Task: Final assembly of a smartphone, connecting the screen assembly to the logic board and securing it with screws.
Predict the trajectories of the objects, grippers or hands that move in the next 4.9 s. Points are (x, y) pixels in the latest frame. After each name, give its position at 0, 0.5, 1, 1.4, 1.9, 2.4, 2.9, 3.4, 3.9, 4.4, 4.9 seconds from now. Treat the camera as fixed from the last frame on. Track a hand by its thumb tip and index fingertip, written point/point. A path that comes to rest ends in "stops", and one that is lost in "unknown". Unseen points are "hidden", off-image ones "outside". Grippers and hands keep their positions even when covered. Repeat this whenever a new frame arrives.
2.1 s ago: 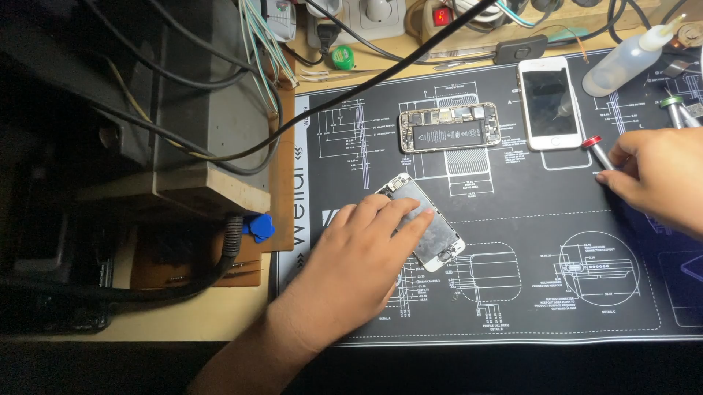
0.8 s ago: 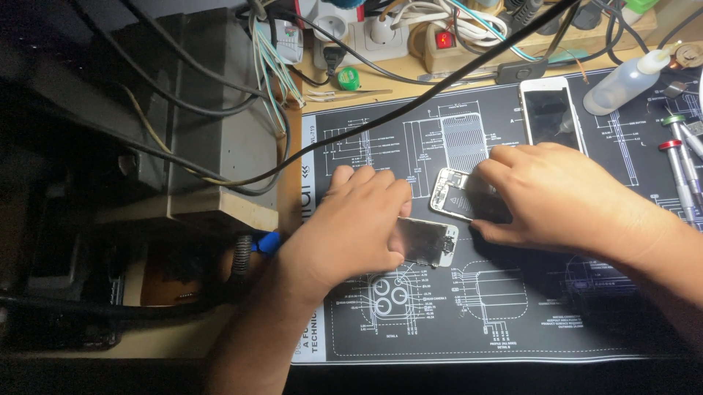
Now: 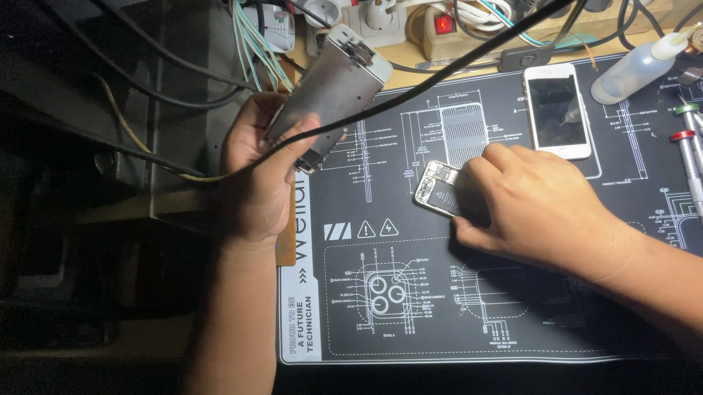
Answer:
white phone screen assembly: (327, 101) (362, 129) (373, 132) (377, 135) (378, 132) (399, 149) (412, 156) (416, 156) (423, 161) stops
open phone body with battery: (458, 195) (437, 205) (439, 220) (439, 223) (439, 225) (441, 228) (438, 224) stops
left hand: (312, 126)/(292, 108) (372, 139)/(363, 121) (407, 157)/(363, 122) (414, 161)/(355, 133) (406, 153)/(400, 138) (414, 167)/(420, 161) (417, 170)/(417, 138) (419, 172)/(421, 139) (418, 168)/(429, 141) (420, 171)/(436, 147) (420, 171)/(435, 147)
right hand: (458, 224)/(487, 188) (430, 234)/(471, 207) (438, 196)/(430, 167) (434, 196)/(424, 171) (437, 199)/(420, 170) (432, 213)/(424, 187) (422, 241)/(432, 194) stops

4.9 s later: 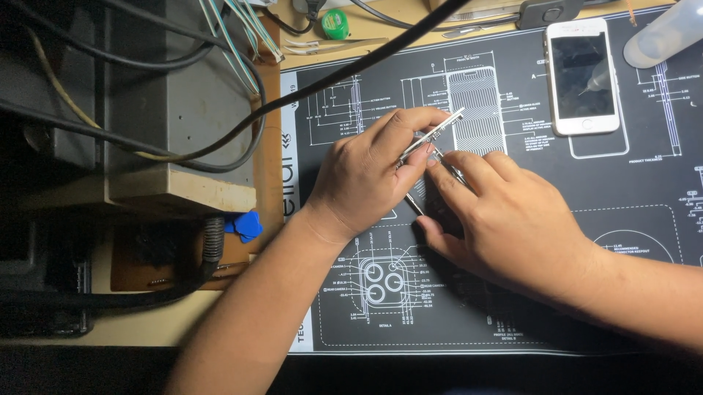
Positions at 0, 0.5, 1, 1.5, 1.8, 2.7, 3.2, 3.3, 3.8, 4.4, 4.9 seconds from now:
white phone screen assembly: (428, 136) (428, 138) (425, 132) (426, 133) (425, 134) (422, 130) (425, 135) (426, 136) (430, 149) (433, 164) (433, 161)
open phone body with battery: (437, 204) (435, 204) (432, 202) (432, 203) (431, 203) (430, 203) (431, 204) (431, 204) (429, 212) (427, 220) (425, 219)
left hand: (420, 146)/(439, 117) (419, 148)/(438, 117) (419, 144)/(432, 114) (417, 146)/(431, 114) (418, 144)/(432, 113) (422, 146)/(429, 115) (421, 146)/(432, 116) (420, 145)/(433, 113) (429, 158)/(437, 139) (436, 168)/(445, 154) (429, 169)/(442, 153)
right hand: (420, 220)/(435, 168) (422, 219)/(442, 185) (421, 217)/(438, 173) (416, 219)/(436, 161) (418, 219)/(439, 160) (416, 222)/(432, 163) (419, 220)/(436, 168) (418, 219)/(437, 167) (411, 236)/(432, 170) (396, 270)/(437, 175) (399, 264)/(435, 178)

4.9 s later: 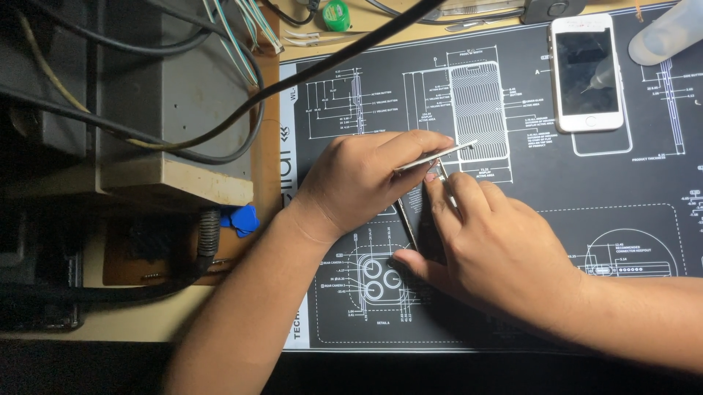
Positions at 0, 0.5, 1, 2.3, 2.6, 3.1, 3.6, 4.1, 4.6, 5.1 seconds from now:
white phone screen assembly: (435, 156) (434, 155) (437, 157) (439, 152) (433, 146) (430, 142) (427, 140) (438, 151) (433, 162) (429, 141)
left hand: (431, 164)/(445, 148) (430, 162)/(444, 147) (437, 164)/(447, 148) (435, 165)/(443, 147) (427, 157)/(439, 138) (428, 162)/(426, 140) (428, 162)/(416, 148) (426, 169)/(439, 147) (434, 181)/(437, 148) (418, 165)/(421, 149)
right hand: (398, 261)/(437, 174) (402, 271)/(449, 169) (402, 265)/(435, 169) (403, 247)/(445, 184) (407, 253)/(433, 168) (409, 252)/(439, 173) (453, 194)/(439, 166) (460, 184)/(446, 166) (459, 191)/(446, 177) (457, 197)/(440, 170)

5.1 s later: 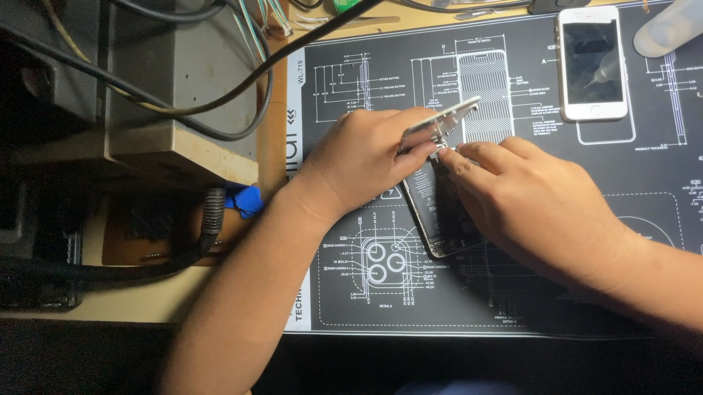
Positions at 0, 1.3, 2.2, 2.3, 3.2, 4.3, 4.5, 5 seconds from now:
white phone screen assembly: (437, 126) (451, 162) (452, 161) (452, 161) (451, 160) (450, 154) (451, 156) (446, 137)
left hand: (425, 150)/(428, 133) (405, 163)/(440, 144) (410, 161)/(436, 160) (412, 161)/(435, 156) (401, 164)/(436, 163) (411, 163)/(435, 158) (404, 165)/(435, 158) (440, 152)/(441, 134)
right hand: (463, 183)/(447, 156) (464, 197)/(471, 197) (470, 193)/(478, 206) (468, 196)/(476, 202) (461, 182)/(468, 182) (478, 197)/(465, 190) (485, 202)/(479, 216) (471, 197)/(444, 160)

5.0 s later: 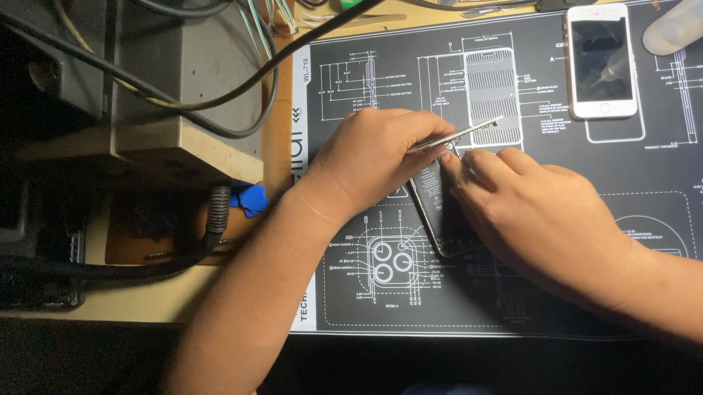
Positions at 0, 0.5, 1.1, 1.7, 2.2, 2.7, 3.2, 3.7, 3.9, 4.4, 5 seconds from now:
white phone screen assembly: (454, 135) (449, 123) (457, 151) (456, 149) (459, 155) (461, 178) (456, 198) (458, 214) (454, 205) (451, 188) (460, 174)
open phone body with battery: (445, 203) (445, 203) (445, 203) (445, 203) (445, 203) (445, 203) (445, 203) (457, 220) (457, 210) (482, 196) (470, 180)
left hand: (449, 150)/(449, 132) (446, 144)/(408, 149) (454, 146)/(449, 131) (447, 150)/(448, 138) (420, 162)/(444, 162) (404, 175)/(454, 137) (416, 218)/(469, 140) (448, 193)/(460, 203) (452, 175)/(457, 184) (430, 221)/(467, 173) (449, 217)/(487, 155)
right hand: (479, 197)/(451, 159) (461, 195)/(452, 156) (484, 201)/(477, 178) (471, 184)/(460, 168) (469, 186)/(484, 189) (496, 216)/(475, 162) (524, 236)/(469, 199) (491, 256)/(511, 213) (462, 295)/(528, 226) (511, 227)/(530, 198) (533, 185)/(528, 175)

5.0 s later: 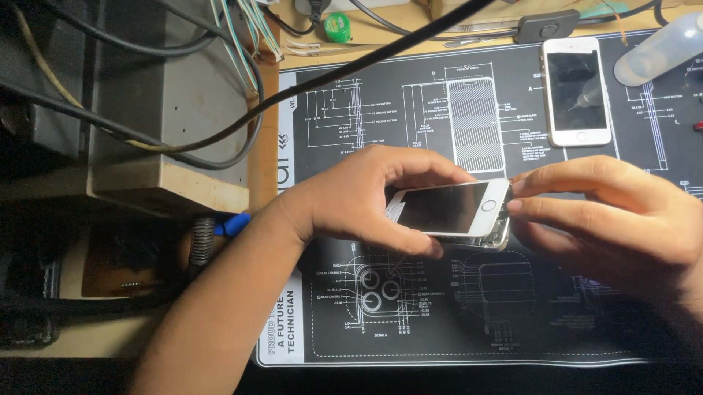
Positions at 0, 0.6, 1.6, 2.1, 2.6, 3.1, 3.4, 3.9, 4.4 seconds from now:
white phone screen assembly: (446, 208) (442, 204) (438, 201) (436, 195) (433, 181) (426, 185) stops
open phone body with battery: (455, 226) (447, 225) (443, 223) (444, 217) (435, 200) (429, 200) stops
red-capped silver screwdriver: (699, 127) (699, 127) (699, 127) (699, 127) (640, 157) (588, 185) (581, 189) (575, 189) (570, 179)
left hand: (436, 252)/(472, 189) (436, 246)/(474, 181) (440, 247)/(467, 186) (442, 239)/(463, 186) (444, 221)/(449, 176) (433, 227)/(449, 177) stops
right hand: (517, 220)/(511, 210) (508, 215)/(507, 205) (642, 136)/(629, 134) unknown

